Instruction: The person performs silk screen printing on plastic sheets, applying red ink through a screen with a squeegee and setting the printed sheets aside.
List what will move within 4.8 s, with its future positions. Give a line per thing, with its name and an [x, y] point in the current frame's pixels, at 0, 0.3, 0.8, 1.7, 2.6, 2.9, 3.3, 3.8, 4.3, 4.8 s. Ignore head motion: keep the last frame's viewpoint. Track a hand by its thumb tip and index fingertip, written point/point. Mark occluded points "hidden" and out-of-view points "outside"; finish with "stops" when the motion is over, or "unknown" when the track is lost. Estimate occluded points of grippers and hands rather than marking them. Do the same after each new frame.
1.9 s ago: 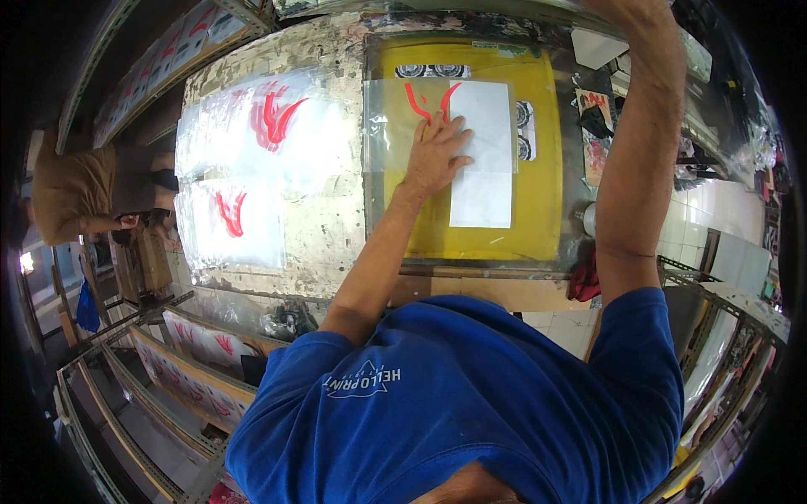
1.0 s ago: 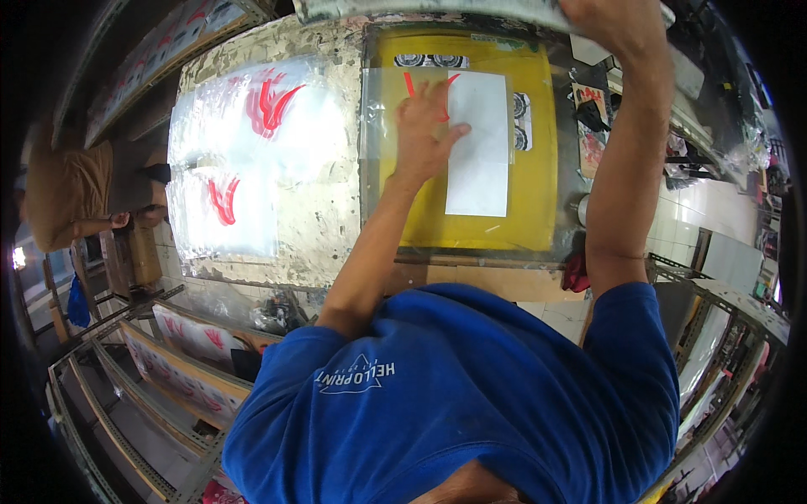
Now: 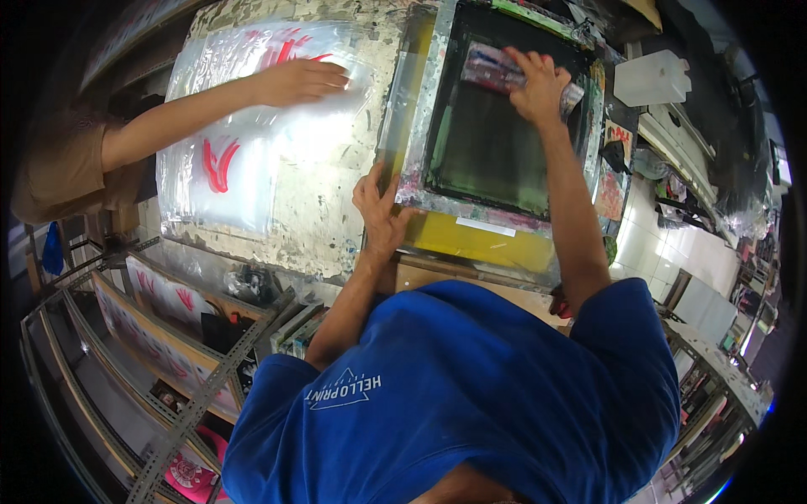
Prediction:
silk screen frame: [502, 120] [505, 114] [529, 97] [548, 8] outside [573, 14] [570, 9] [574, 17] [577, 28] [533, 65]
ink-stained squeegee: [520, 78] [520, 21] [540, 121] outside hidden hidden hidden hidden hidden [567, 66]
clear plastic sheet with red print: hidden hidden hidden [291, 91] [449, 115] [449, 115] [449, 110] [454, 111] [455, 114] [396, 108]
clear plastic sheet with red print: hidden hidden hidden hidden [336, 101] [308, 97] [298, 97] stops
left hand: [420, 209]/[396, 176] [419, 212]/[395, 174] [423, 155]/[390, 130] [331, 120]/[326, 120] [374, 116]/[360, 90] [363, 101]/[341, 79] [483, 156]/[479, 124] [488, 151]/[483, 120] [490, 150]/[488, 120] [471, 152]/[387, 71]
right hand: [508, 90]/[502, 52] [514, 24]/outside [562, 132]/[555, 77] [643, 20]/outside [643, 5]/outside [653, 7]/outside [659, 2]/outside [654, 3]/outside [647, 2]/outside [593, 101]/[598, 43]

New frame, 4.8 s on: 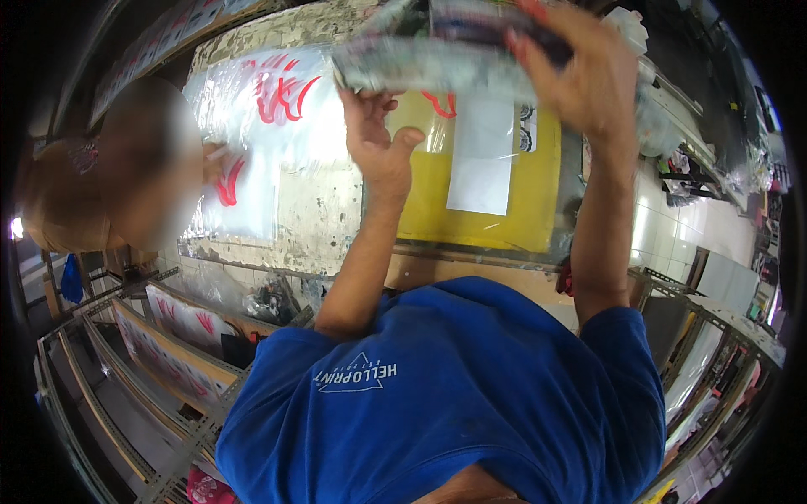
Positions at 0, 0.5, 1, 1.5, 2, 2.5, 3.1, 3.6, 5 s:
silk screen frame: [473, 38] [487, 103] [484, 108] [484, 97] [496, 7] outside outside outside [485, 105]
ink-stained squeegee: [494, 28] [489, 162] [496, 42] [498, 47] outside outside hidden hidden [491, 125]
clear plastic sheet with red print: [294, 111] [294, 111] [294, 111] [294, 111] [294, 111] [316, 118] [443, 116] [443, 110] [388, 110]
left hand: [439, 124]/[364, 71] [421, 197]/[393, 169] [414, 206]/[389, 178] [421, 187]/[382, 158] [356, 101]/[342, 86] [359, 130]/[354, 127] [468, 139]/[461, 109] [474, 131]/[465, 102] [422, 201]/[393, 174]
right hand: [526, 51]/[516, 1] [482, 172]/[468, 133] [487, 48]/[473, 17] [511, 44]/[504, 10] [573, 6]/outside outside outside outside [488, 138]/[473, 99]

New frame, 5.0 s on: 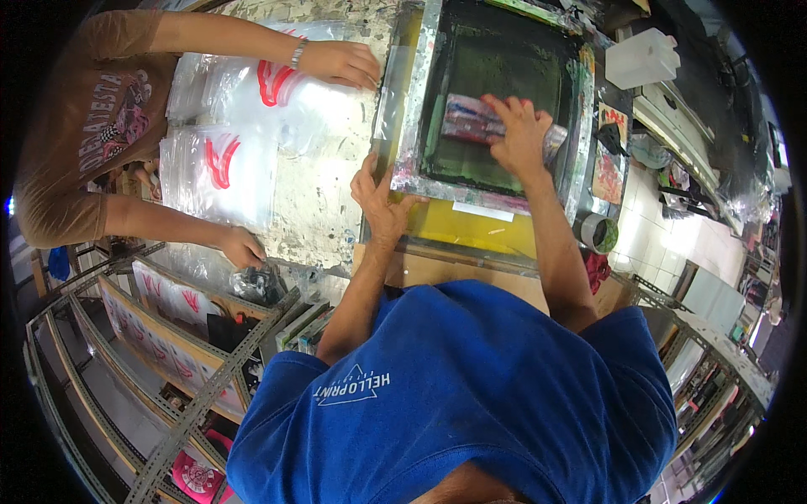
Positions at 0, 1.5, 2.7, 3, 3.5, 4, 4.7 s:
silk screen frame: [498, 103] outside outside outside [554, 9] [506, 99] [495, 106]
ink-stained squeegee: [502, 125] outside hidden hidden hidden [514, 147] [515, 55]
clear plastic sheet with red print: [277, 96] [277, 98] [455, 104] [454, 102] [460, 106] [391, 98] [391, 98]
left hand: [423, 196]/[395, 167] [306, 128]/[295, 123] [493, 146]/[495, 118] [496, 143]/[498, 115] [502, 128]/[498, 90] [430, 187]/[390, 146] [420, 200]/[393, 171]
right hand: [497, 138]/[487, 96] outside unknown

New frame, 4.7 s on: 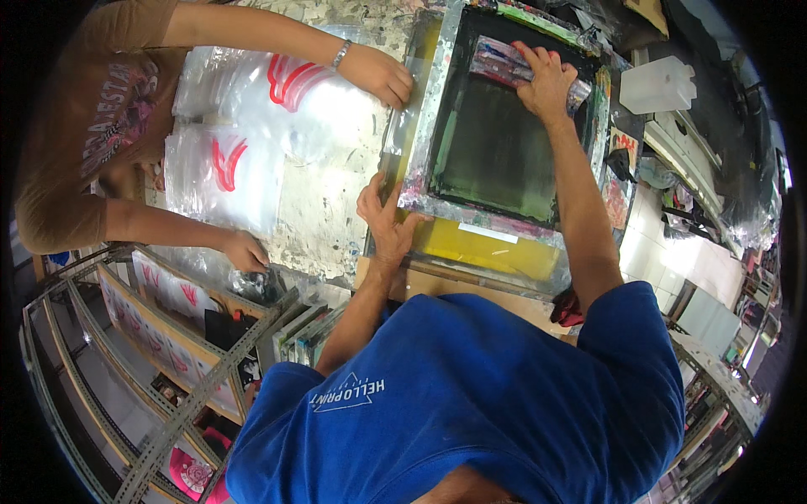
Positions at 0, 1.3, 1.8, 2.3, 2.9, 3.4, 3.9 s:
silk screen frame: [507, 123] [548, 8] [551, 3] [569, 8] [565, 17] [563, 22] [521, 119]
ink-stained squeegee: [530, 72] outside [651, 5] hidden hidden hidden [526, 171]
clear plastic sheet with red print: [296, 98] [289, 97] [368, 110] [460, 122] [466, 117] [465, 117] [405, 103]
left hand: [426, 215]/[400, 184] [318, 132]/[311, 125] [402, 144]/[398, 130] [482, 171]/[489, 143] [492, 165]/[497, 134] [495, 158]/[496, 121] [441, 204]/[403, 153]
right hand: [517, 81]/[511, 42] [647, 30]/outside [666, 28]/outside [651, 4]/outside outside [649, 7]/outside [519, 174]/[520, 138]

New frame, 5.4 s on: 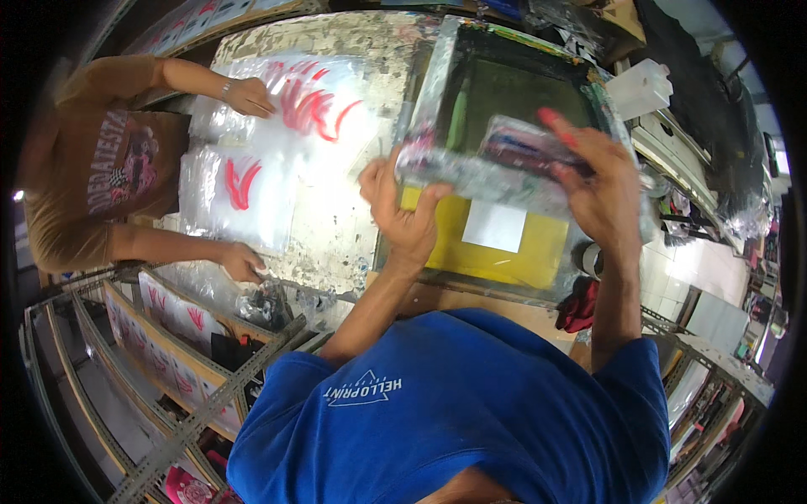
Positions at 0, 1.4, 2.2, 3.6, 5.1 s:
silk screen frame: [520, 116] [550, 24] [552, 32] [509, 138] [532, 22]
ink-stained squeegee: [542, 150] hidden hidden [516, 139] [581, 6]
clear plastic sheet with red print: hidden [459, 143] [464, 140] [412, 132] [412, 132]
left hand: [446, 184]/[400, 145] [498, 176]/[502, 146] [510, 170]/[512, 141] [435, 231]/[409, 200] [335, 151]/[332, 149]
right hand: [563, 161]/[550, 112] [628, 14]/outside [622, 9]/outside [508, 149]/[504, 113] [624, 36]/outside

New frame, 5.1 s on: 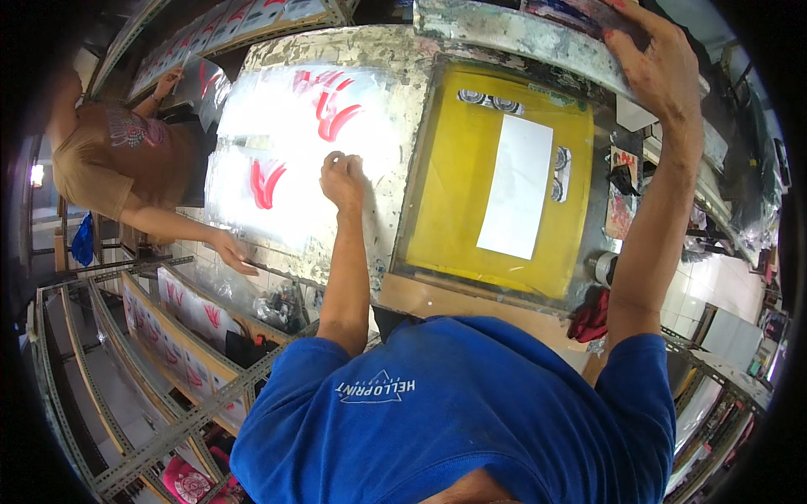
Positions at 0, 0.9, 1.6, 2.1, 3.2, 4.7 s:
silk screen frame: [536, 31] [548, 40] [550, 47] [538, 132] [519, 145] [573, 58]
ink-stained squeegee: [580, 13] hidden hidden [544, 171] [541, 67] hidden
clear plastic sheet with red print: [335, 132] [482, 155] [483, 154] hidden [430, 144] [430, 144]
clear plastic sheet with red print: hidden [381, 146] [381, 146] [381, 146] [381, 146] [437, 155]
left hand: [358, 157]/[356, 156] [517, 197]/[523, 171] [523, 193]/[526, 167] [465, 201]/[429, 160] [449, 238]/[426, 205] [471, 175]/[467, 159]
right hand: [622, 38]/outside [624, 27]/outside [622, 25]/outside [544, 178]/[545, 140] [534, 69]/[530, 47] [617, 5]/outside

